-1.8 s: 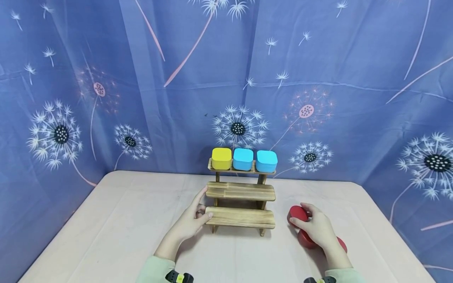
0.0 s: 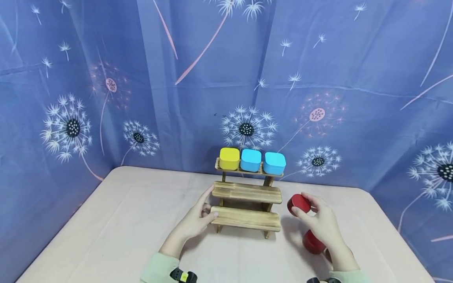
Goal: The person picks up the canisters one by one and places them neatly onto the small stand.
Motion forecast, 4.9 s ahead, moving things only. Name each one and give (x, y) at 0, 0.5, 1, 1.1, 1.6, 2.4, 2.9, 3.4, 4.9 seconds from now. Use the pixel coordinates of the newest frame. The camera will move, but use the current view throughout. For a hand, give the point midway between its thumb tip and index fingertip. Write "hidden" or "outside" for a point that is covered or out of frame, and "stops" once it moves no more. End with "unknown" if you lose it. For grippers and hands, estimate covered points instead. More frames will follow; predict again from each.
red round canister: (299, 204) (295, 202) (294, 199) (293, 198) (289, 193) (278, 191) (267, 192) (254, 191) (230, 189)
right hand: (300, 201) (297, 198) (294, 195) (294, 194) (290, 189) (279, 187) (267, 187) (254, 186) (230, 186)

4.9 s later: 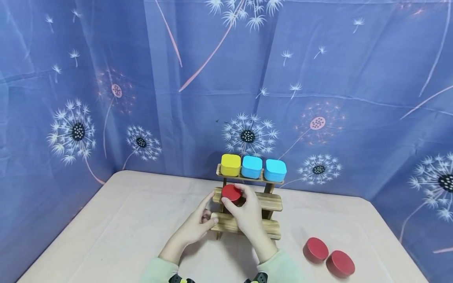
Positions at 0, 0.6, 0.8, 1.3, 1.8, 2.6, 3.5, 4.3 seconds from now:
right hand: (231, 191) (233, 192) (234, 193) (241, 198) (250, 206) (287, 215) (324, 233) (322, 247)

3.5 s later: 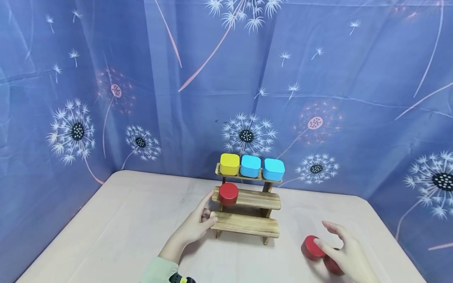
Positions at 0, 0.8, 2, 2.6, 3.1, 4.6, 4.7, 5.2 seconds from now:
red round canister: (313, 248) (313, 248) (315, 243) (315, 224) (310, 221) (292, 210) (292, 209) (283, 206)
right hand: (321, 231) (320, 245) (315, 243) (315, 223) (311, 220) (293, 209) (292, 207) (284, 205)

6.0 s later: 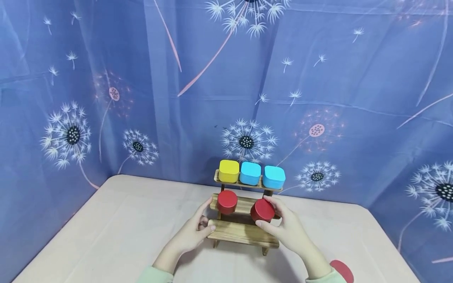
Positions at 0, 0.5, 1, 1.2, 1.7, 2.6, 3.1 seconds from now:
red round canister: (263, 211) (259, 210) (257, 206) (254, 205) (253, 205) stops
right hand: (262, 208) (258, 205) (257, 204) (256, 203) (258, 206) (267, 210) (297, 218)

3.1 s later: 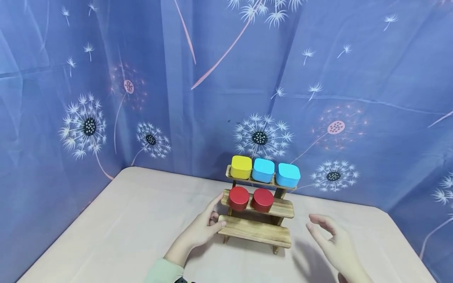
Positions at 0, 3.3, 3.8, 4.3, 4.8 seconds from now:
red round canister: hidden (349, 269) (345, 256) (340, 246) (335, 237)
right hand: (312, 219) (348, 269) (344, 254) (339, 244) (333, 234)

